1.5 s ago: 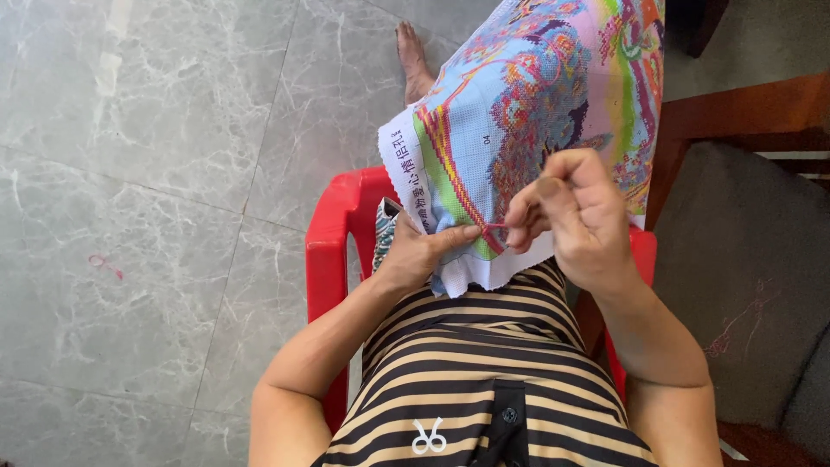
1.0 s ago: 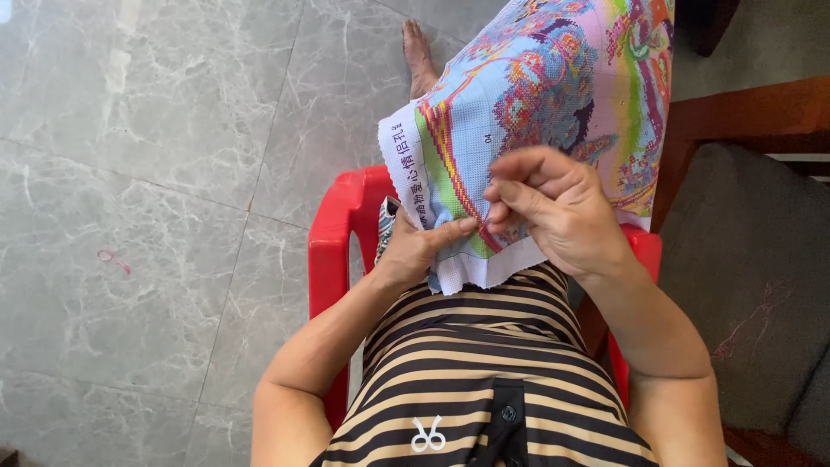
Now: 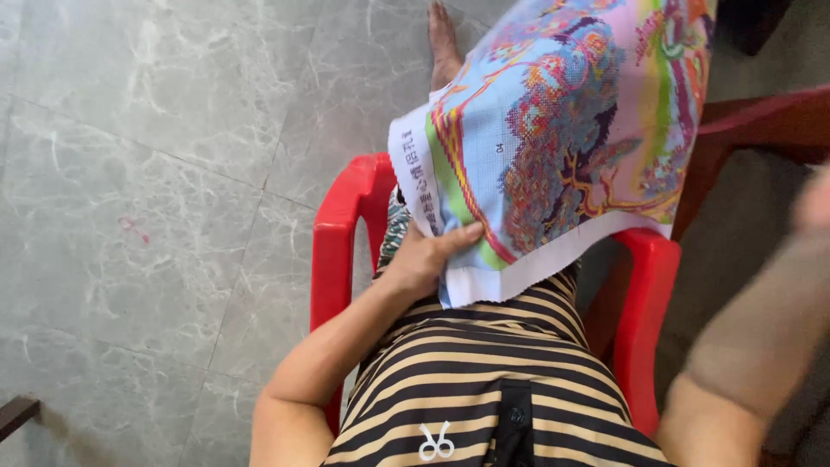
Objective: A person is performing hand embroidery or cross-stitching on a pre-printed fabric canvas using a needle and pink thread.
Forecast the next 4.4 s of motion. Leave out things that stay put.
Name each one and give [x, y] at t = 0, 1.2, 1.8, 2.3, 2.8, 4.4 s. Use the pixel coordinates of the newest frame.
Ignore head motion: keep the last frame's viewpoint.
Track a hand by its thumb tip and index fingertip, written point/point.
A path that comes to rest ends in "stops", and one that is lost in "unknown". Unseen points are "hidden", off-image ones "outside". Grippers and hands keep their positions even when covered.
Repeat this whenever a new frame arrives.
needle with pink thread: hidden [493, 232] [493, 233] [490, 232] [490, 230] [712, 278]
right hand: outside/[791, 125] [520, 234]/[501, 232] [516, 231]/[503, 234] [509, 228]/[500, 234] [499, 226]/[491, 228] [801, 350]/[777, 328]

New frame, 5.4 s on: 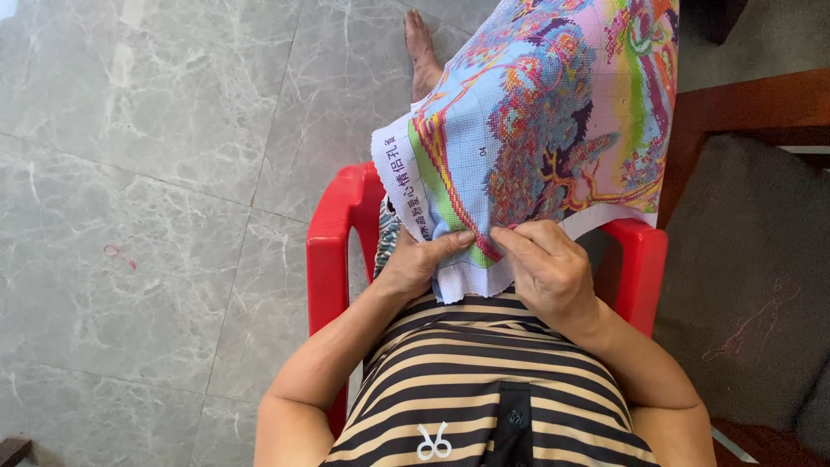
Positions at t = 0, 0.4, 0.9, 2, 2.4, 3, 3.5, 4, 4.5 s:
needle with pink thread: [488, 235] [486, 234] [487, 234] [489, 236] [485, 234] [490, 236] [475, 235] [585, 191] [684, 152]
left hand: [481, 232]/[472, 203] [482, 230]/[472, 200] [483, 232]/[471, 200] [484, 234]/[473, 202] [480, 230]/[472, 202] [481, 231]/[470, 199] [489, 248]/[477, 215] [463, 221]/[458, 200] [469, 219]/[462, 197]
right hand: [507, 235]/[496, 235] [510, 237]/[493, 237] [511, 238]/[493, 237] [501, 235]/[489, 237] [495, 232]/[487, 234] [502, 232]/[495, 234] [481, 239]/[477, 235] unknown

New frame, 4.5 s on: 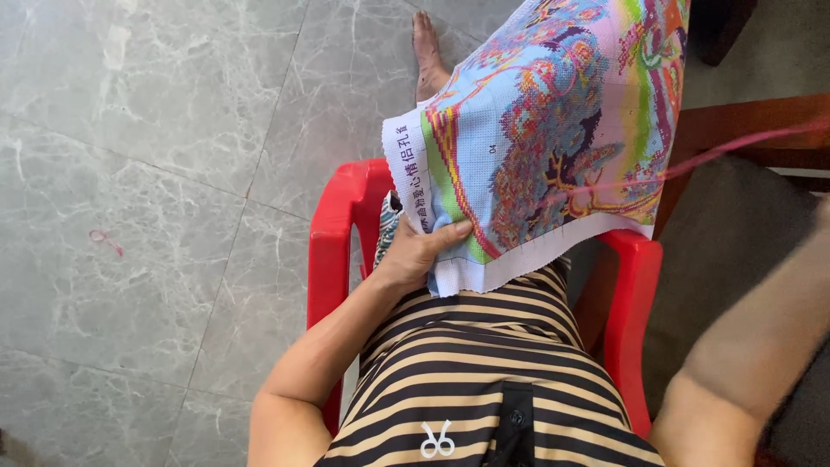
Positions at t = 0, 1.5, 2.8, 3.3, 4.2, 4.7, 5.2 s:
needle with pink thread: [687, 165] [485, 233] [484, 233] [485, 232] [475, 246] [582, 259] [708, 275]
left hand: [480, 218]/[473, 196] [486, 232]/[482, 206] [488, 229]/[480, 200] [488, 227]/[483, 195] [490, 249]/[482, 211] [475, 226]/[467, 203] [487, 234]/[477, 206]
right hand: outside/[804, 137] [510, 230]/[493, 234] [499, 226]/[486, 230] [493, 225]/[478, 231] [491, 242]/[479, 238] unknown

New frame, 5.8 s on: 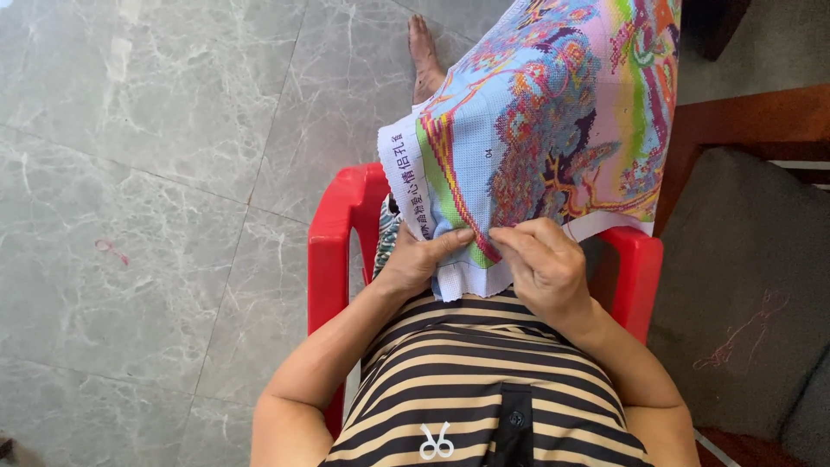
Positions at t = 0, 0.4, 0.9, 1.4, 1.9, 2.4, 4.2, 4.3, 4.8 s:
needle with pink thread: [486, 233] [486, 233] [485, 233] [486, 233] [486, 233] [484, 234] hidden [587, 210] [482, 233]

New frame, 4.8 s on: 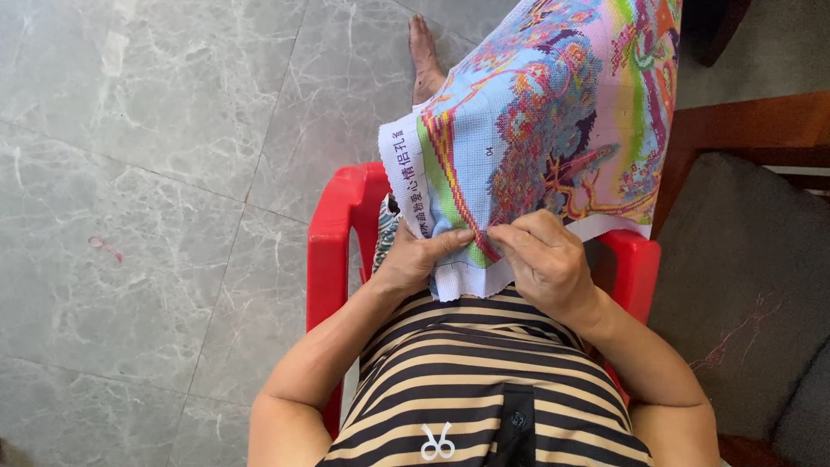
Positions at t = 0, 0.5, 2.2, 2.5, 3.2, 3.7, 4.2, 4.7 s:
left hand: [483, 231]/[477, 208] [484, 232]/[476, 201] [464, 211]/[456, 198] [479, 223]/[469, 198] [475, 227]/[466, 201] stops

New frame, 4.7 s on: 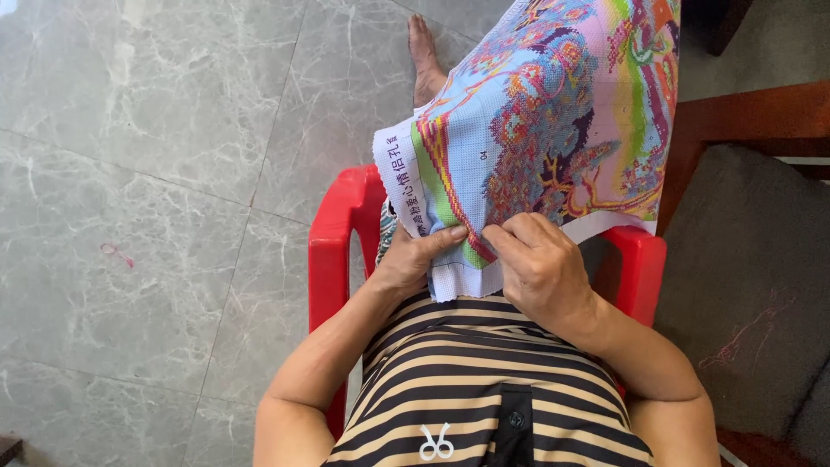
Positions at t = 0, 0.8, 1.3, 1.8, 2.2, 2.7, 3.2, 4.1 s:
needle with pink thread: [481, 233] [480, 233] [478, 233] [478, 234] [473, 236] [653, 136] [591, 174] [485, 238]
left hand: [474, 224]/[464, 197] [476, 227]/[468, 200] [475, 224]/[469, 201] [477, 225]/[469, 197] [479, 241]/[468, 211] [458, 225]/[455, 202] [463, 218]/[456, 200] [472, 232]/[463, 204]
right hand: [505, 236]/[487, 237] [490, 234]/[482, 238] [486, 229]/[479, 235] [479, 231]/[482, 231] [475, 233]/[471, 234] outside/[786, 91] unknown

